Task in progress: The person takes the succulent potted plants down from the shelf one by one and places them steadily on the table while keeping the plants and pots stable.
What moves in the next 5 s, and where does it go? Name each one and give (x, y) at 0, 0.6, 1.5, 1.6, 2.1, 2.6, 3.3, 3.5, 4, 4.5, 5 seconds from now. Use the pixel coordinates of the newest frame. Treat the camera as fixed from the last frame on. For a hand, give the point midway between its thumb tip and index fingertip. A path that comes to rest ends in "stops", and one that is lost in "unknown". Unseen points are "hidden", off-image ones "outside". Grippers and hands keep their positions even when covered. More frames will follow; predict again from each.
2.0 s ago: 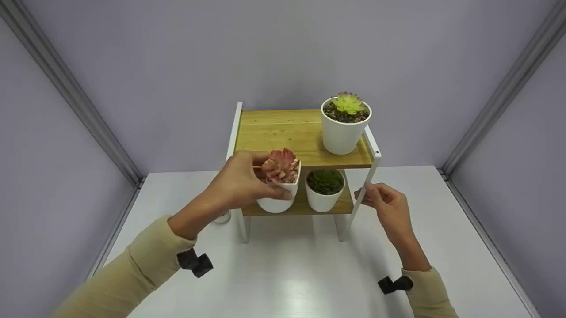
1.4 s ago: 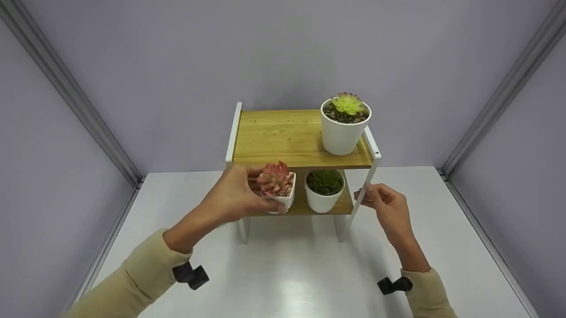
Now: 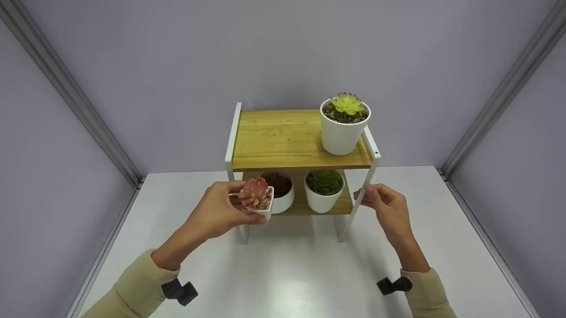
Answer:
red succulent in small square white pot: (256, 199) (246, 203) (228, 204) (224, 204) (211, 206) (204, 210) (199, 214) (201, 215) (204, 218) (205, 221) (205, 227)
left hand: (265, 205) (256, 208) (238, 208) (235, 207) (221, 207) (212, 209) (206, 212) (207, 214) (208, 217) (211, 221) (212, 226)

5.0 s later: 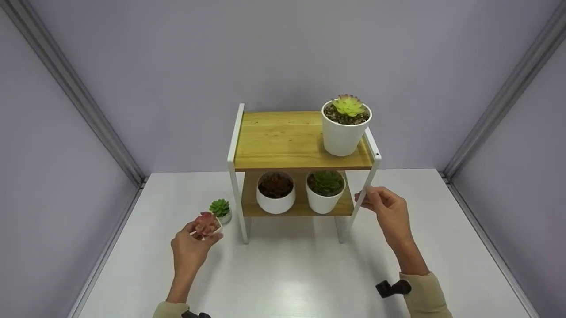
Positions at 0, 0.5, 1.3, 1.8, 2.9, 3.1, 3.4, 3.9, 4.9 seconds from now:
red succulent in small square white pot: (207, 226) (208, 230) (213, 231) (215, 233) stops
left hand: (213, 226) (214, 230) (219, 232) (222, 233) (222, 235) (222, 236) (221, 235) (221, 235) (215, 236)

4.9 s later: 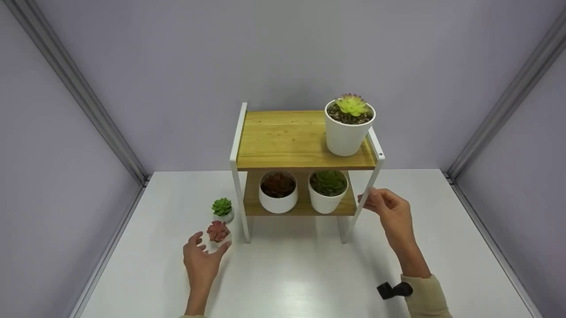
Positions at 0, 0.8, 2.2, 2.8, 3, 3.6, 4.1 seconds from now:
left hand: (217, 235) (224, 223) (246, 201) (246, 194) stops
right hand: (366, 192) (369, 191) (387, 174) (381, 156) (377, 148) (365, 133) (349, 126)

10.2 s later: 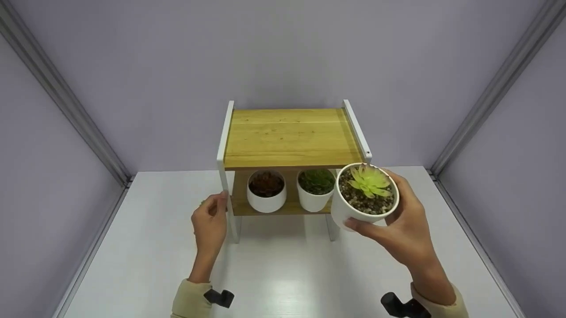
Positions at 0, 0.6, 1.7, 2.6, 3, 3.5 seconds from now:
yellow-green succulent in tall round white pot: (365, 196) (370, 206) (387, 208) (395, 197) (394, 192) (389, 187)
right hand: (360, 195) (364, 206) (381, 206) (391, 196) (390, 189) (386, 185)

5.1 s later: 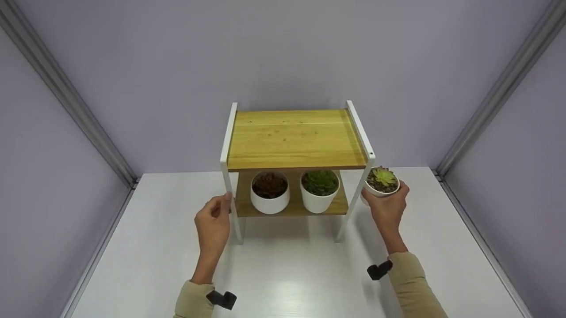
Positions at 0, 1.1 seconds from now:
right hand: (379, 183) (369, 189)

